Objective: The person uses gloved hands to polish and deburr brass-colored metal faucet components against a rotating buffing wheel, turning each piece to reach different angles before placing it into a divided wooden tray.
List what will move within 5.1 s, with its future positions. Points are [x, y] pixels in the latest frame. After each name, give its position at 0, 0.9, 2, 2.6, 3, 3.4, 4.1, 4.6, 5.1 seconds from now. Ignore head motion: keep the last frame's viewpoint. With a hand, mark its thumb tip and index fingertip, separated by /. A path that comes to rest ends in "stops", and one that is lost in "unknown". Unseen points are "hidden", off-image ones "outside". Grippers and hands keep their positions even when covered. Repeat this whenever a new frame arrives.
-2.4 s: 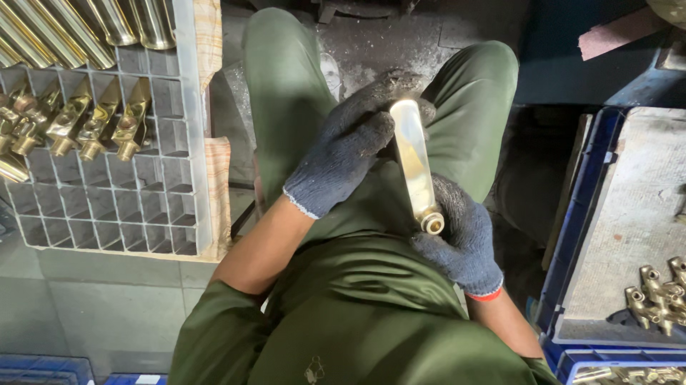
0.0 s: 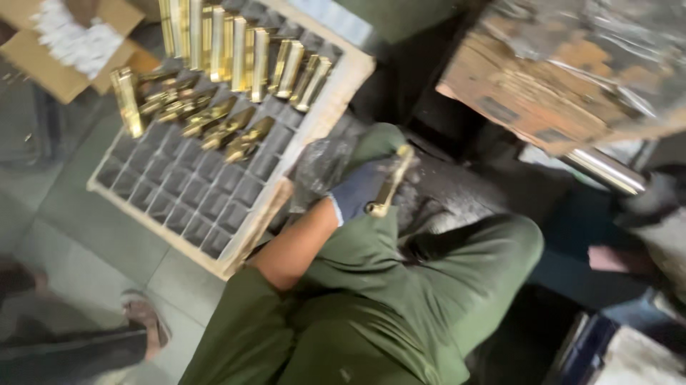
brass faucet spout: [392, 181] [401, 172] [390, 168] [359, 189] [375, 204] [387, 193] [442, 204] [445, 222] [443, 220]
left hand: [394, 165]/[411, 167] [403, 154]/[421, 159] [393, 151]/[413, 153] [366, 177]/[376, 176] [383, 185]/[391, 182] [390, 185]/[401, 181] [435, 189]/[450, 178] [447, 189]/[457, 179] [436, 184]/[448, 177]
right hand: [650, 328]/[674, 335] [463, 162]/[456, 163] [508, 158]/[496, 162] [644, 340]/[635, 332] outside outside [429, 242]/[440, 226] [437, 267]/[430, 241] [423, 263]/[438, 232]

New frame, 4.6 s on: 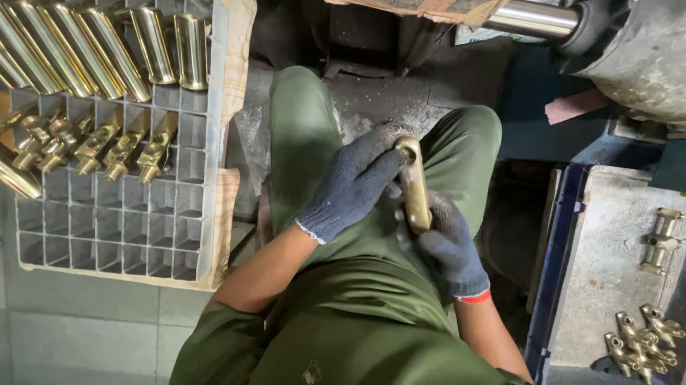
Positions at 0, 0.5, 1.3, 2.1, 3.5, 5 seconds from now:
brass faucet spout: [414, 185] [412, 180] [368, 66] [373, 61] [370, 59] [404, 155]
left hand: [402, 152]/[409, 132] [389, 147]/[400, 130] [350, 37]/[365, 42] [352, 35]/[369, 42] [359, 24]/[375, 39] [381, 108]/[390, 101]
right hand: [423, 236]/[408, 203] [408, 234]/[412, 191] [351, 76]/[362, 74] [352, 61]/[353, 76] [359, 69]/[349, 80] [393, 205]/[387, 192]

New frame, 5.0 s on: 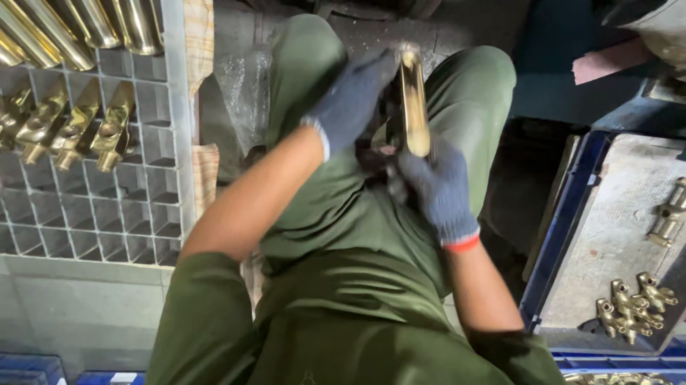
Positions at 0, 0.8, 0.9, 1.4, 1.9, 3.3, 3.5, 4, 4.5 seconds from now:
brass faucet spout: [414, 103] [408, 94] [423, 123] [427, 132] [453, 105] [442, 86] [416, 101] [440, 101] [441, 103]
left hand: [392, 55]/[400, 53] [383, 53]/[400, 60] [389, 80]/[403, 70] [405, 95]/[417, 71] [424, 109]/[439, 80] [429, 76]/[428, 66] [370, 91]/[363, 80] outside [433, 121]/[426, 128]
right hand: [403, 149]/[395, 140] [412, 131]/[404, 125] [416, 173]/[416, 149] [416, 186]/[422, 160] [461, 126]/[472, 102] [437, 122]/[431, 121] [423, 128]/[416, 131] [440, 134]/[433, 136] [448, 132]/[441, 136]

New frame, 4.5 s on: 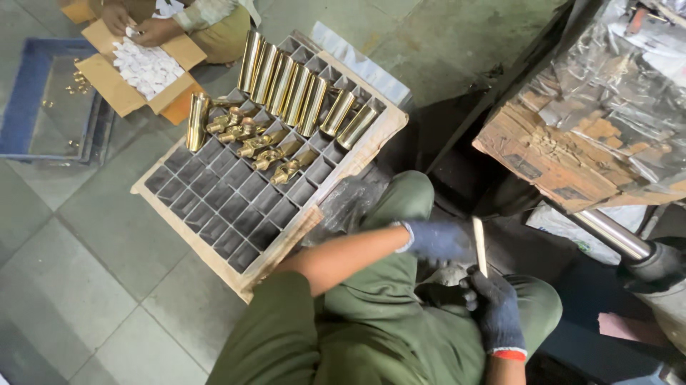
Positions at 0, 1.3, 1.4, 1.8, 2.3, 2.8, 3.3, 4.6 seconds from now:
brass faucet spout: [480, 248] [463, 235] [463, 233] [465, 235] [453, 236] [467, 253] [470, 233] [469, 268]
left hand: [471, 258]/[461, 260] [458, 272]/[448, 265] [457, 273]/[447, 265] [457, 273]/[448, 267] [444, 263]/[439, 258] [452, 247]/[463, 246] [470, 230]/[475, 224] [471, 276]/[482, 263]
right hand: [478, 272]/[470, 272] [473, 254]/[467, 261] [473, 255]/[467, 261] [475, 255]/[469, 262] [459, 260]/[454, 263] [466, 280]/[461, 275] [456, 252]/[456, 244] [457, 295]/[463, 277]

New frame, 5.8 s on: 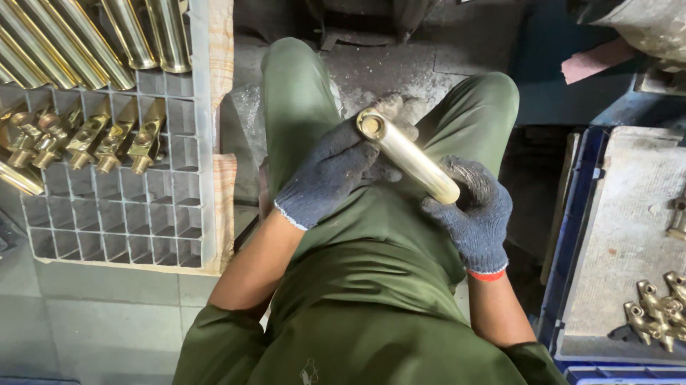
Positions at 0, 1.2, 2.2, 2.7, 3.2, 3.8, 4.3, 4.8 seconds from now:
brass faucet spout: [408, 157] [409, 69] [397, 86] [392, 84] [400, 64] [400, 85] [399, 86] [413, 170]
left hand: [374, 146]/[394, 110] [421, 95]/[399, 87] [424, 104]/[389, 110] [422, 96]/[391, 97] [421, 65]/[393, 70] [418, 111]/[391, 106] [418, 105]/[394, 100] [383, 219]/[375, 185]
right hand: [423, 203]/[444, 170] [418, 56]/[404, 50] [414, 61]/[398, 57] [405, 65]/[390, 66] [401, 65]/[391, 64] [409, 62]/[391, 59] [397, 86]/[394, 84] [451, 134]/[445, 115]

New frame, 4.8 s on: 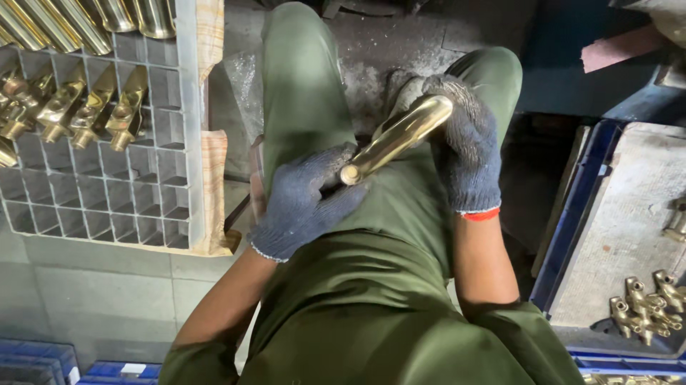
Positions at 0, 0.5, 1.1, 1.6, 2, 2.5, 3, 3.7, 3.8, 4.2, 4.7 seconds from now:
brass faucet spout: [398, 139] [402, 125] [394, 18] outside [379, 12] [404, 115] [444, 76] [419, 43] [415, 54] [391, 54] [381, 55]
left hand: [365, 188]/[358, 152] [357, 154]/[353, 136] [380, 35]/outside unknown
right hand: [438, 104]/[432, 82] [453, 111]/[433, 92] [420, 9]/[395, 16] [412, 8]/[386, 29] [397, 18]/[372, 40] [406, 158]/[414, 135] [425, 119]/[446, 130] [401, 53]/[431, 68] [399, 69]/[429, 82] [376, 57]/[408, 67] [367, 63]/[398, 76]

